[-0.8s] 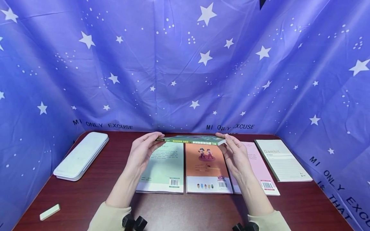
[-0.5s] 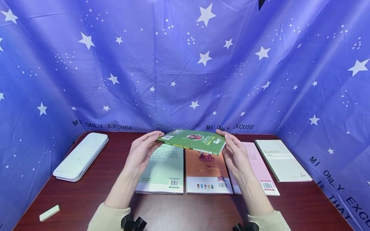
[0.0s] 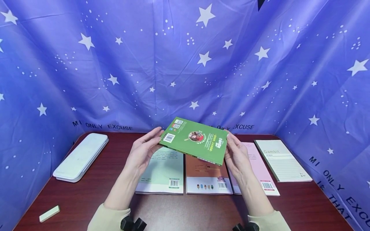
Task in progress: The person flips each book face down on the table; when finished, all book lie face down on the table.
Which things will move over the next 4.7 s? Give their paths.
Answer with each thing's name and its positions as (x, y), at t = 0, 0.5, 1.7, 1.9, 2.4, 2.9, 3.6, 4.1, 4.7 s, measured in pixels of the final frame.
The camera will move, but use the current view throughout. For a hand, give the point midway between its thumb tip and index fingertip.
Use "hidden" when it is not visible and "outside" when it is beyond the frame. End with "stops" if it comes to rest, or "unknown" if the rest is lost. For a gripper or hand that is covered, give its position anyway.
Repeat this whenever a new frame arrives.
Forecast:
green book with circular illustration: (194, 139) (194, 140) (188, 140) (185, 142) (171, 139) (154, 140) (137, 145) (125, 151) (119, 155)
left hand: (162, 134) (164, 136) (161, 137) (160, 136) (149, 136) (132, 144) (116, 157) (106, 163) (100, 168)
right hand: (229, 132) (227, 135) (212, 143) (211, 141) (198, 134) (179, 128) (161, 131) (149, 135) (141, 139)

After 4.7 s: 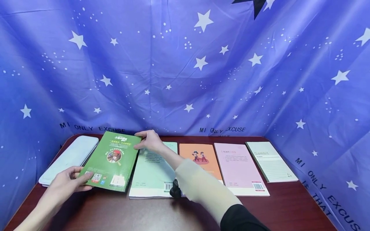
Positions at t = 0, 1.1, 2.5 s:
green book with circular illustration: (112, 159) (111, 166) (112, 168)
left hand: (91, 173) (91, 184) (90, 173)
right hand: (135, 142) (132, 148) (145, 142)

